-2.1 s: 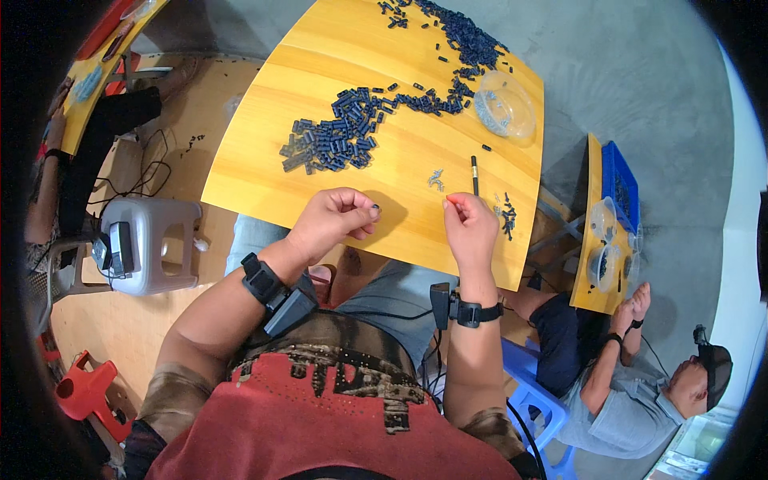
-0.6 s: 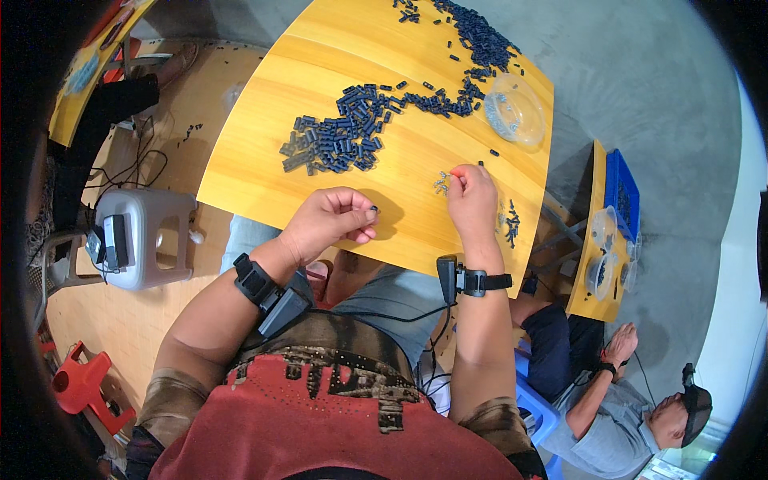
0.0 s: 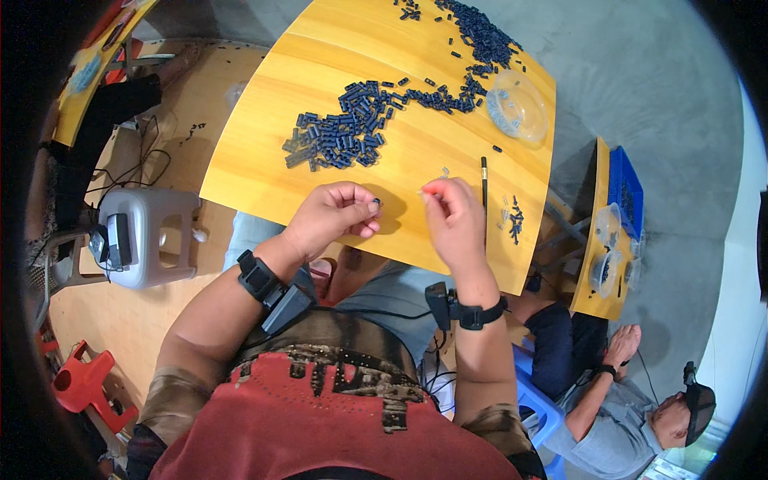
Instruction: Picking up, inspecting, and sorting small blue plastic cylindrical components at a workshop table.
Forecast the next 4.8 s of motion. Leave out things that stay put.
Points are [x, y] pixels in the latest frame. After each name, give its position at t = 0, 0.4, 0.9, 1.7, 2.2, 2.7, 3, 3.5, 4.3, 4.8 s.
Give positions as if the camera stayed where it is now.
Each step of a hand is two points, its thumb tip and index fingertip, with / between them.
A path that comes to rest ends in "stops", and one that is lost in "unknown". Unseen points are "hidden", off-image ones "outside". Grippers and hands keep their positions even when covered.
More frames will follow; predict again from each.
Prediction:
small dark blue plastic component: [376, 200] [378, 201] [378, 213] [383, 234] [382, 261] [383, 272] [383, 276] [377, 263] [378, 266] hidden
tiny metal spring: [421, 193] hidden hidden [389, 244] [390, 264] [388, 273] [387, 278] hidden hidden hidden
left hand: [372, 207]/[375, 209] [372, 207]/[375, 208] [371, 222]/[374, 220] [376, 241]/[382, 238] [373, 271]/[378, 262] [376, 284]/[383, 275] [379, 285]/[382, 280] [370, 268]/[376, 264] [367, 257]/[376, 264] [377, 270]/[380, 274]
right hand: [429, 199]/[431, 194] [386, 225]/[390, 224] [389, 236]/[391, 230] [392, 253]/[394, 245] [395, 266]/[398, 263] [393, 278]/[396, 275] [393, 282]/[396, 279] [379, 284]/[384, 270] [378, 282]/[388, 266] [380, 284]/[382, 270]

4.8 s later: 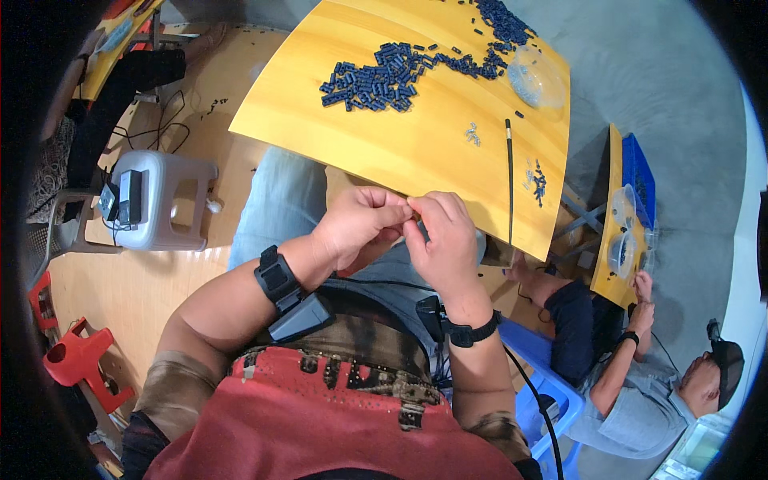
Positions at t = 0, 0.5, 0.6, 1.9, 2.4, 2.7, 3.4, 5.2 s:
small dark blue plastic component: hidden hidden hidden [395, 148] [395, 148] [395, 148] [369, 24] [364, 45]
small blue plastic cylinder: hidden hidden hidden hidden hidden [378, 39] [369, 20] hidden
left hand: [407, 209]/[410, 215] [403, 207]/[405, 213] [400, 202]/[403, 208] [386, 154]/[391, 153] [388, 154]/[393, 154] [387, 152]/[391, 154] [364, 27]/[364, 24] [359, 48]/[363, 51]
right hand: [410, 222]/[414, 205] [407, 222]/[413, 205] [405, 218]/[410, 201] [435, 85]/[436, 83] [423, 84]/[423, 81] [426, 79]/[426, 76] [424, 81]/[425, 75] [435, 86]/[435, 84]

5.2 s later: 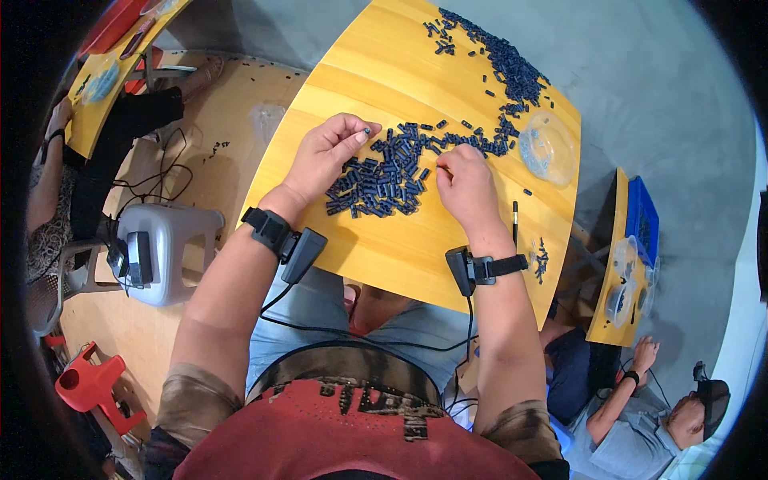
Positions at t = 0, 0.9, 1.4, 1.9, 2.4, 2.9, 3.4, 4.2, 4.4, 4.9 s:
small dark blue plastic component: [367, 131] [371, 187] [422, 303] [425, 329] [425, 338] [424, 341] [425, 345] [420, 350] stops
small blue plastic cylindrical shell: hidden [447, 250] [434, 297] [432, 325] [432, 331] [432, 334] [432, 335] [428, 344] [426, 348] [424, 349]
left hand: [362, 136]/[367, 137] [365, 197]/[372, 192] [412, 310]/[416, 307] [414, 335]/[420, 331] [416, 346]/[419, 339] [415, 350]/[419, 342] [416, 353]/[420, 346] [411, 352]/[419, 353] stops
right hand: [443, 171]/[443, 169] [446, 262]/[445, 251] [438, 305]/[439, 293] [434, 331]/[437, 320] [432, 337]/[437, 327] [435, 340]/[439, 326] [435, 341]/[439, 332] [432, 347]/[436, 341] [431, 350]/[435, 345] [428, 351]/[432, 347]

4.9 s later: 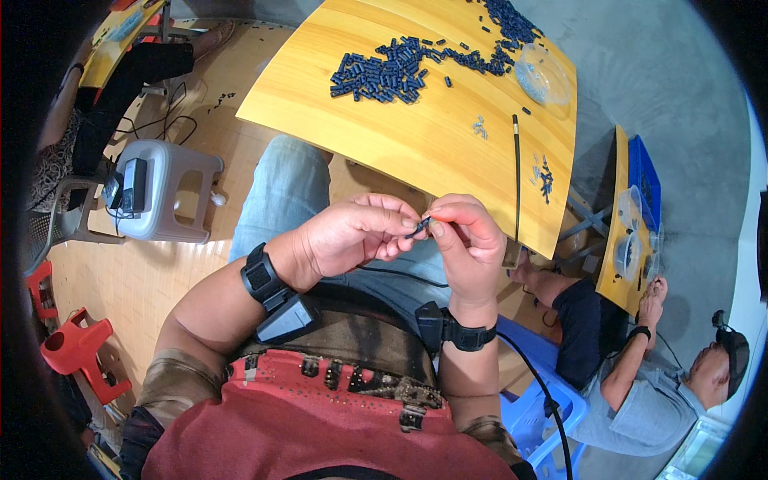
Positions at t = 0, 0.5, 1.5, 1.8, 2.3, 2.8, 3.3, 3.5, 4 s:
small dark blue plastic component: [420, 226] [417, 227] [413, 220] [411, 216] [417, 214] [419, 214] [420, 215] [414, 210] [410, 196]
small blue plastic cylindrical shell: [426, 222] [424, 222] [418, 215] [416, 211] [423, 209] [424, 211] [422, 214] [415, 209] [411, 196]
left hand: [408, 223]/[417, 230] [406, 223]/[415, 230] [404, 219]/[411, 223] [402, 217]/[409, 219] [404, 216]/[411, 220] [409, 213]/[412, 219] [407, 218]/[413, 219] [405, 212]/[410, 215] [401, 200]/[405, 207]
right hand: [431, 226]/[436, 218] [426, 229]/[430, 220] [421, 219]/[423, 212] [418, 218]/[420, 209] [426, 215]/[427, 203] [427, 215]/[428, 206] [423, 218]/[425, 212] [419, 215]/[421, 206] [406, 220]/[415, 187]

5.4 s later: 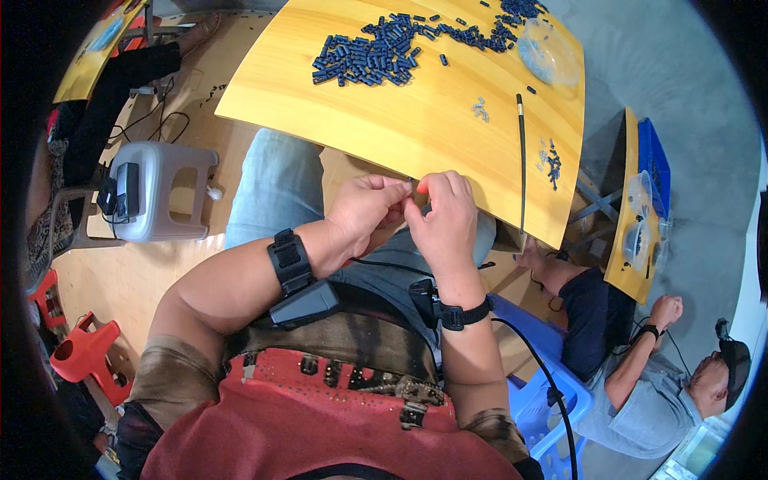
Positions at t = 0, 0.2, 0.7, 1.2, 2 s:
right hand: [411, 203]/[425, 196] [412, 202]/[426, 195] [412, 201]/[424, 196] [412, 201]/[421, 185] [544, 249]/[551, 246]

